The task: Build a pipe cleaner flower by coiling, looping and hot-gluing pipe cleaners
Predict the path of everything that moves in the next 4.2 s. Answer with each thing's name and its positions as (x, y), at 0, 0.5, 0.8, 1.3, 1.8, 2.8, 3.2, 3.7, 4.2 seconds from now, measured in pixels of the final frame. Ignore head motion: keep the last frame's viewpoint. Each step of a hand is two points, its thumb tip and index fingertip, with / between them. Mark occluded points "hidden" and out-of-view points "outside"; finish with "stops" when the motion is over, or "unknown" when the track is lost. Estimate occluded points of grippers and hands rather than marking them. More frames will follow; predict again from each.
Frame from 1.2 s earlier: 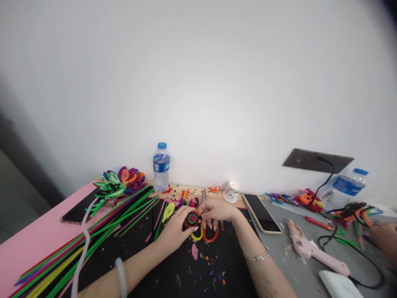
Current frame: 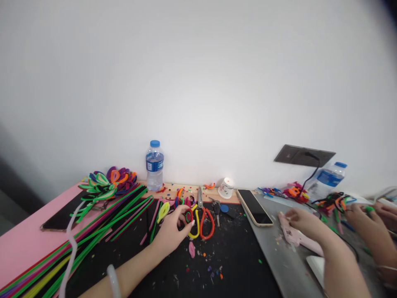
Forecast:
pink hot glue gun: (297, 238) (294, 235) (298, 221) (230, 214) (220, 222) stops
right hand: (294, 222)/(287, 220) (307, 241)/(299, 231) (302, 231)/(300, 220) (226, 224)/(227, 221) (215, 234)/(217, 230) stops

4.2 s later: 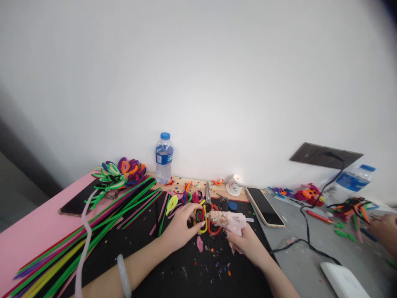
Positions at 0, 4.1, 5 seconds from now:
pink hot glue gun: (232, 221) (293, 220) (293, 220)
right hand: (225, 234)/(224, 228) (131, 231)/(122, 233) (130, 229)/(128, 228)

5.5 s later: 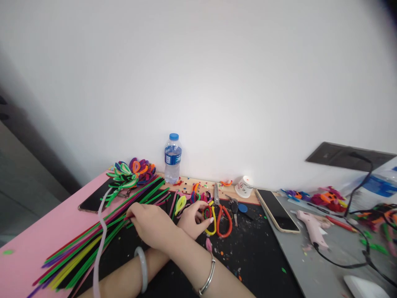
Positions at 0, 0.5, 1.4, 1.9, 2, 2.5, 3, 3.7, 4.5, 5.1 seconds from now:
short magenta pipe cleaner: hidden (206, 195) (216, 212) (215, 213) stops

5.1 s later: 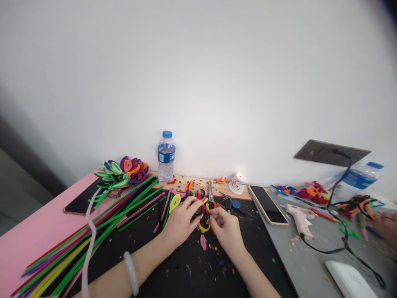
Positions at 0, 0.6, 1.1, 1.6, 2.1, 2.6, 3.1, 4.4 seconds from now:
short magenta pipe cleaner: (208, 212) (208, 213) (208, 214) (211, 227) (207, 234) stops
right hand: (212, 217)/(208, 217) (211, 216)/(206, 216) (211, 216)/(205, 214) (210, 218)/(205, 215) (206, 218)/(205, 218) (205, 218)/(209, 217) (204, 218)/(208, 219) (204, 221)/(208, 220)

